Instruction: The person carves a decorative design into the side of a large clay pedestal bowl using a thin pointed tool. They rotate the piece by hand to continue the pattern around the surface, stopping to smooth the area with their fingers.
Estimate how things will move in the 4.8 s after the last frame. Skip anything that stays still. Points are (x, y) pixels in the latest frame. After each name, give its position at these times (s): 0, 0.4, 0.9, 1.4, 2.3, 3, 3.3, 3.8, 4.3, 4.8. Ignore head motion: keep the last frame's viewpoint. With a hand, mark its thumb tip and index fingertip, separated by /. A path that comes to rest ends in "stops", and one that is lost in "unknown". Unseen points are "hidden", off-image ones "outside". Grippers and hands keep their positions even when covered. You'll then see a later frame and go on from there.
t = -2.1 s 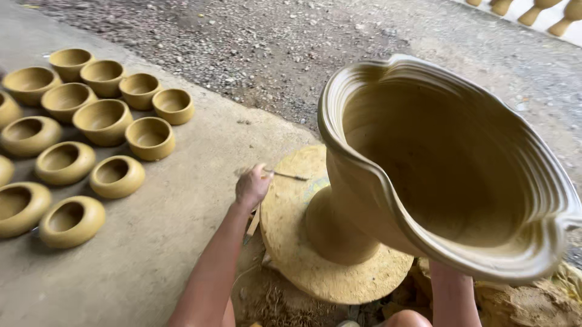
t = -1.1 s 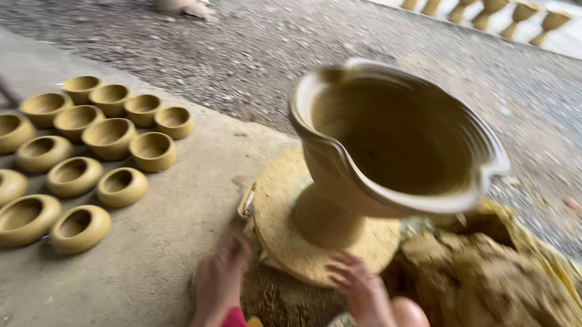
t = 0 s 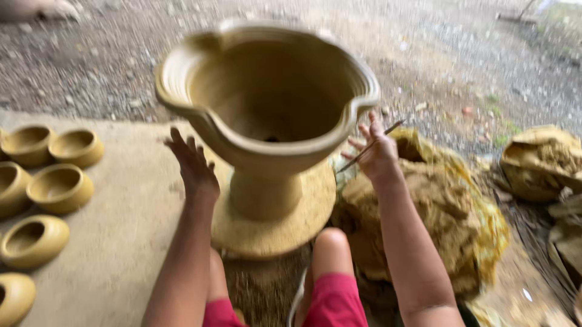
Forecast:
large clay pedestal bowl: (266, 123) (271, 116) (262, 96) (255, 97) (257, 107) (257, 107) (257, 107) (258, 102) (259, 101) (262, 97)
thin pointed carving tool: (371, 146) (355, 146) (334, 145) (320, 178) (292, 241) (326, 243) (310, 258) (345, 191) (334, 183) (303, 192)
round pottery turntable: (266, 202) (266, 202) (260, 187) (254, 191) (253, 192) (253, 192) (253, 192) (253, 192) (257, 188) (247, 183)
left hand: (164, 146)/(174, 129) (178, 126)/(201, 119) (183, 93)/(192, 69) (171, 118)/(184, 106) (289, 244)/(283, 236) (275, 249)/(274, 237) (275, 246)/(274, 240) (266, 152)/(197, 124) (266, 146)/(195, 109) (265, 142)/(194, 104)
right hand: (377, 125)/(370, 117) (359, 124)/(354, 132) (344, 124)/(327, 122) (341, 108)/(333, 112) (296, 239)/(294, 229) (352, 225)/(318, 236) (315, 271)/(293, 249) (338, 163)/(339, 145) (330, 153)/(325, 134) (287, 164)/(294, 161)

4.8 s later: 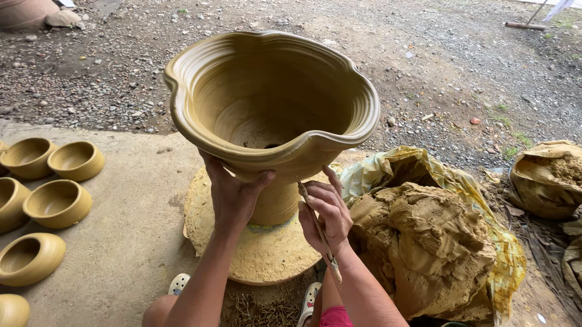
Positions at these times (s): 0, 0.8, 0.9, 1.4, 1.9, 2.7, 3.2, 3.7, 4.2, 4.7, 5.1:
thin pointed carving tool: (320, 232) (306, 222) (305, 222) (304, 220) (309, 215) (359, 212) (366, 205) (364, 203) (360, 261) (335, 218) (334, 215)
left hand: (277, 175)/(200, 135) (271, 177)/(199, 137) (271, 178)/(200, 137) (270, 179)/(198, 136) (265, 179)/(197, 136) (266, 179)/(195, 136) (266, 180)/(196, 135) (264, 175)/(193, 143) (275, 241)/(275, 248) (255, 205)/(192, 175) (261, 181)/(196, 148)
right hand: (302, 199)/(310, 198) (290, 190)/(297, 191) (290, 188)/(296, 190) (288, 186)/(294, 187) (294, 188)/(297, 189) (329, 187)/(325, 183) (335, 185)/(330, 180) (341, 183)/(340, 180) (316, 235)/(319, 232) (300, 192)/(304, 186) (299, 188)/(302, 183)

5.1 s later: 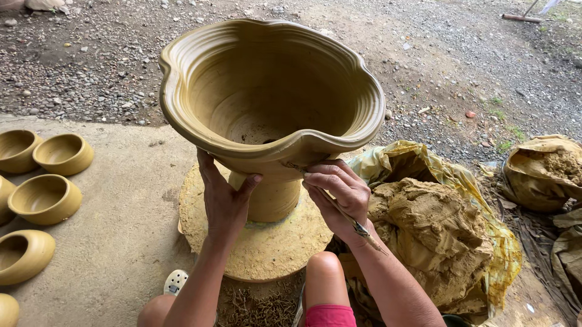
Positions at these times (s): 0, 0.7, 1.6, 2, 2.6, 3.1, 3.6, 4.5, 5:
thin pointed carving tool: (340, 211) (369, 207) (326, 225) (315, 221) (341, 262) (333, 217) (331, 212) (327, 217) (323, 218)
left hand: (264, 176)/(197, 141) (260, 177)/(197, 147) (270, 222)/(256, 197) (270, 230)/(258, 204) (277, 232)/(280, 231) (283, 201)/(227, 165) stops
right hand: (304, 183)/(308, 178) (336, 179)/(341, 173) (308, 186)/(314, 188) (305, 184)/(307, 185) (309, 242)/(314, 243) (322, 185)/(328, 186) (320, 178)/(326, 180) (312, 180)/(318, 183) (307, 182)/(312, 185)

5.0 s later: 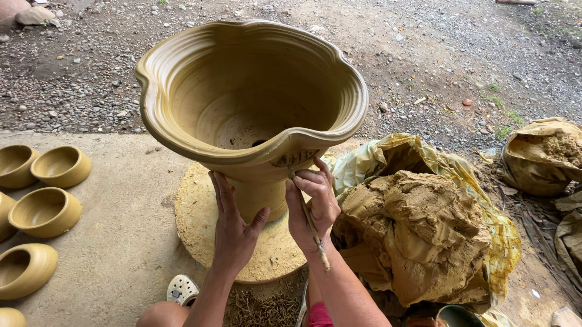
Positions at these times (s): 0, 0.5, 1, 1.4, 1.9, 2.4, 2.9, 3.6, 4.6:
thin pointed carving tool: (309, 219) (296, 274) (304, 227) (301, 222) (292, 222) (292, 219) (318, 217) stops
left hand: (270, 206)/(217, 170) (251, 227)/(258, 226) (249, 195)/(184, 171) (256, 181)/(186, 153) (259, 180)/(190, 153) (257, 181)/(192, 154) (266, 186)/(194, 151) (263, 181)/(195, 152) (274, 181)/(196, 158)
right hand: (292, 183)/(297, 186) (275, 250)/(277, 249) (294, 195)/(299, 196) (290, 193)/(296, 192) (285, 190)/(294, 191) (284, 195)/(288, 195) (307, 196)/(311, 196) (303, 185)/(309, 187) (301, 188)/(306, 188)

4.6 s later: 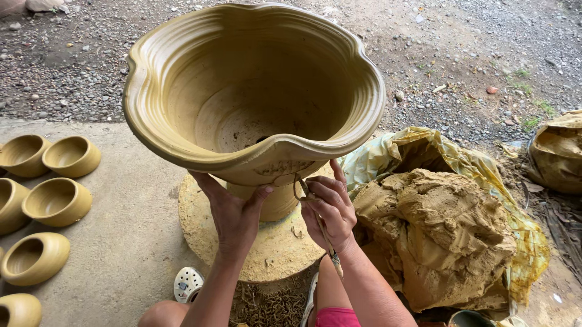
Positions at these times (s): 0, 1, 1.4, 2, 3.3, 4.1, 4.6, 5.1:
thin pointed carving tool: (320, 225) (336, 222) (324, 237) (327, 229) (357, 222) (335, 274) (350, 242) (361, 241)
left hand: (273, 186)/(189, 161) (260, 189)/(174, 151) (263, 185)/(172, 152) (264, 186)/(176, 150) (267, 186)/(172, 153) (268, 244)/(243, 202) (292, 325)/(284, 307) (274, 250)/(247, 221)
right hand: (303, 196)/(308, 197) (320, 194)/(320, 195) (304, 205)/(310, 205) (308, 193)/(315, 194) (323, 188)/(323, 190) (297, 254)/(302, 254) (306, 237)/(314, 236) (326, 217)/(327, 217)

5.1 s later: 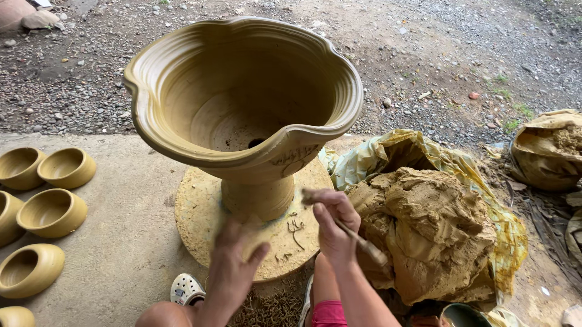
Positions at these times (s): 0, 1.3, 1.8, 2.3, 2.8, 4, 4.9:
thin pointed carving tool: (346, 230) (309, 212) (312, 228) (326, 203) (311, 210) (299, 226) (331, 208)
round pottery turntable: (255, 215) (267, 205) (263, 208) stops
left hand: (268, 245)/(242, 220) (268, 174)/(193, 159) (266, 175)/(186, 159) (258, 175)/(180, 155) (259, 174)/(184, 156) (268, 175)/(192, 155) (261, 177)/(185, 156)
right hand: (314, 210)/(315, 210) (300, 180)/(306, 184) (291, 189)/(290, 197) (315, 172)/(321, 172) (296, 181)/(302, 183) (289, 179)/(293, 184) (314, 173)/(316, 179)

